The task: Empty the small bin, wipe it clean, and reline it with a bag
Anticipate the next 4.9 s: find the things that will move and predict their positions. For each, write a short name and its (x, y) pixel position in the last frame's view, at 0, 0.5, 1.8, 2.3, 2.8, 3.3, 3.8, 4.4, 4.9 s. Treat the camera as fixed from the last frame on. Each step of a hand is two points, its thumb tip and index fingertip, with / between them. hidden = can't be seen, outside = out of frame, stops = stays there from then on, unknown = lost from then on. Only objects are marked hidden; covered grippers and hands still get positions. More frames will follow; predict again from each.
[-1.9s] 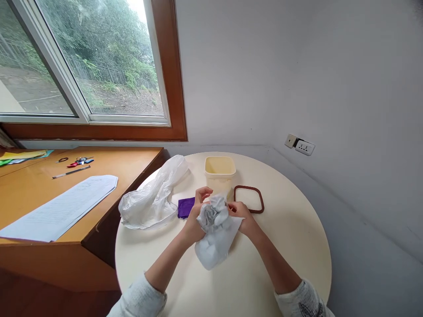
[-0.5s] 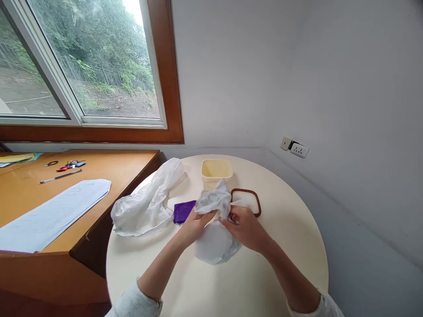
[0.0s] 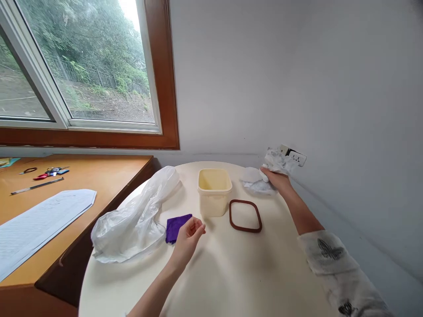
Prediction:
small crumpled white trash bag: (270, 172) (244, 169) (247, 175) stops
purple cloth: (176, 228) (176, 228) (181, 228) (199, 231) (225, 230) (248, 218) (256, 203) (209, 242) (209, 244)
small pale yellow bin: (214, 191) (214, 191) (214, 191) (214, 191) (214, 191) (214, 191) (212, 214) (213, 235) (221, 242)
left hand: (206, 223)/(202, 231) (199, 218)/(197, 226) (169, 215)/(170, 223) (171, 215)/(172, 223) (182, 215)/(175, 208) (207, 203)/(198, 184) (207, 232)/(199, 229) (210, 276)/(208, 259) (209, 301)/(201, 221)
right hand: (262, 168)/(266, 164) (244, 169)/(247, 167) (182, 240)/(175, 232) (206, 228)/(203, 229) (234, 226)/(227, 222) (255, 214)/(252, 213) (261, 199)/(258, 192) (222, 217)/(212, 215) (230, 272)/(224, 283)

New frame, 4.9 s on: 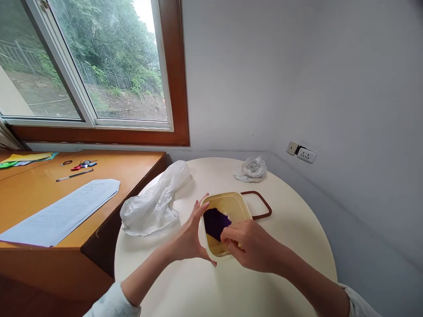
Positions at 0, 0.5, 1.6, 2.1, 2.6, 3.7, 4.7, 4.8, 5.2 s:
purple cloth: (216, 223) (217, 213) hidden hidden (214, 223) (222, 222) (207, 212) (210, 219) (216, 214)
small pale yellow bin: (226, 220) (234, 236) (233, 235) (233, 233) (229, 225) (226, 213) (221, 202) (221, 201) (224, 205)
left hand: (215, 262)/(210, 202) (218, 264)/(212, 208) (225, 262)/(211, 211) (223, 252)/(212, 214) (217, 241)/(210, 211) (217, 235)/(209, 196) unknown
right hand: (233, 242)/(228, 250) (220, 247)/(212, 238) unknown

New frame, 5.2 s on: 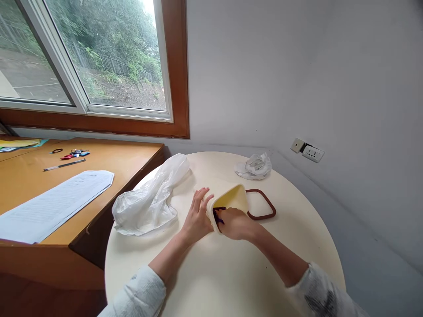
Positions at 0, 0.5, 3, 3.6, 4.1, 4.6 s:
purple cloth: (218, 215) (217, 201) (212, 208) (221, 213) (214, 211) (199, 209)
small pale yellow bin: (227, 205) (227, 204) (222, 200) (220, 199) (223, 192) (213, 193)
left hand: (222, 222)/(214, 195) (221, 224)/(212, 193) (215, 220)/(204, 188) (214, 221)/(201, 184) (212, 215)/(201, 188) (208, 208)/(191, 191)
right hand: (219, 222)/(219, 225) (217, 214)/(216, 210) (212, 218)/(211, 217) (223, 223)/(218, 223) (220, 216)/(214, 214) (202, 216)/(198, 214)

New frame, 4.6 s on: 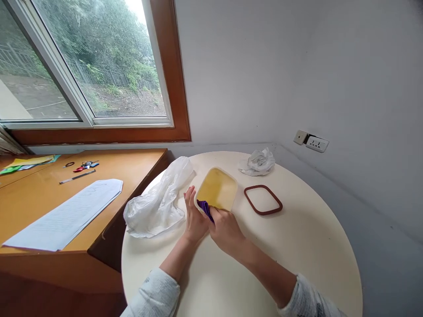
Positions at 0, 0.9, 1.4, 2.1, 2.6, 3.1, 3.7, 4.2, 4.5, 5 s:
purple cloth: (205, 208) (212, 198) (226, 196) (239, 173) (197, 180) (197, 208) (225, 187) (228, 158) (221, 165) (259, 193)
small pale yellow bin: (217, 191) (222, 193) (216, 190) (215, 192) (213, 186) (199, 187) (200, 191) (206, 195) (208, 196) (212, 201)
left hand: (214, 207)/(195, 191) (224, 216)/(200, 190) (221, 211)/(197, 188) (221, 213)/(197, 186) (217, 208)/(193, 186) (208, 203)/(190, 184) (211, 207)/(190, 185) (211, 212)/(196, 186) (212, 212)/(198, 185) (210, 212)/(198, 182)
right hand: (208, 215)/(205, 213) (217, 214)/(215, 206) (232, 203)/(233, 209) (240, 174)/(237, 181) (200, 188)/(189, 176) (205, 214)/(196, 213) (228, 185)/(230, 190) (234, 154)/(234, 160) (226, 163)/(224, 168) (262, 183)/(257, 187)

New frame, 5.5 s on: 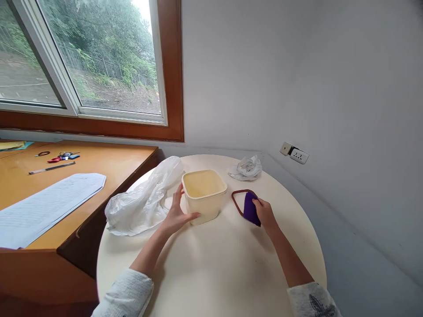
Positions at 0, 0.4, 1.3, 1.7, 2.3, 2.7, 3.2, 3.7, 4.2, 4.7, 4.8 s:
purple cloth: (251, 209) (249, 216) (246, 216) (245, 215) (220, 241) (213, 250) (230, 224) (223, 208) (206, 214) (196, 234) (195, 237)
small pale yellow bin: (204, 195) (206, 178) stops
brown square bin rim: (246, 203) (246, 203) (247, 198) (244, 188) (216, 204) (208, 213) (206, 219) (216, 232) (212, 231) (205, 233) (205, 235)
left hand: (199, 212)/(183, 182) (191, 198)/(186, 188) (194, 203)/(196, 197) (194, 207)/(197, 203) (201, 212)/(206, 189) (200, 223)/(205, 192) (200, 210)/(208, 197) (207, 206)/(219, 207) (198, 201)/(214, 205) (202, 214)/(206, 199) (201, 215)/(204, 200)
right hand: (253, 199)/(251, 205) (244, 207)/(244, 209) (242, 209)/(248, 215) (242, 206)/(244, 210) (217, 238)/(214, 236) (212, 249)/(209, 249) (229, 210)/(229, 216) (227, 207)/(221, 204) (209, 222)/(201, 207) (203, 242)/(187, 237) (203, 244)/(187, 241)

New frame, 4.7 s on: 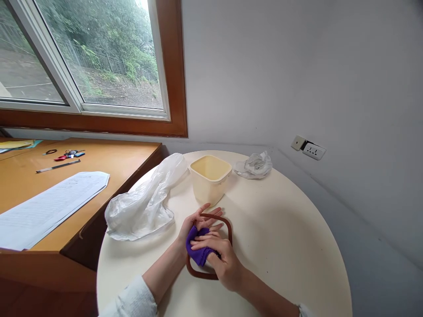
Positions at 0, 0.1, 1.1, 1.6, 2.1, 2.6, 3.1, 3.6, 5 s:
purple cloth: (199, 247) (198, 250) (228, 228) (227, 227) (226, 243) (243, 248) (238, 257) (278, 236) (301, 241)
brown square bin rim: (210, 246) (210, 247) (209, 252) (209, 252) (203, 235) (205, 238) (207, 240) (255, 211) (263, 213)
left hand: (206, 220)/(211, 202) (205, 221)/(209, 202) (204, 228)/(207, 210) (207, 224)/(207, 208) (195, 214)/(190, 202) (197, 218)/(194, 204) (198, 218)/(196, 206) (197, 209)/(195, 206) (196, 208)/(192, 194)
right hand: (207, 255)/(189, 250) (208, 258)/(189, 256) (235, 232)/(224, 229) (235, 226)/(225, 218) (234, 236)/(222, 232) (239, 223)/(239, 234) (226, 232)/(230, 247) (269, 214)/(271, 225) (229, 216)/(229, 195)

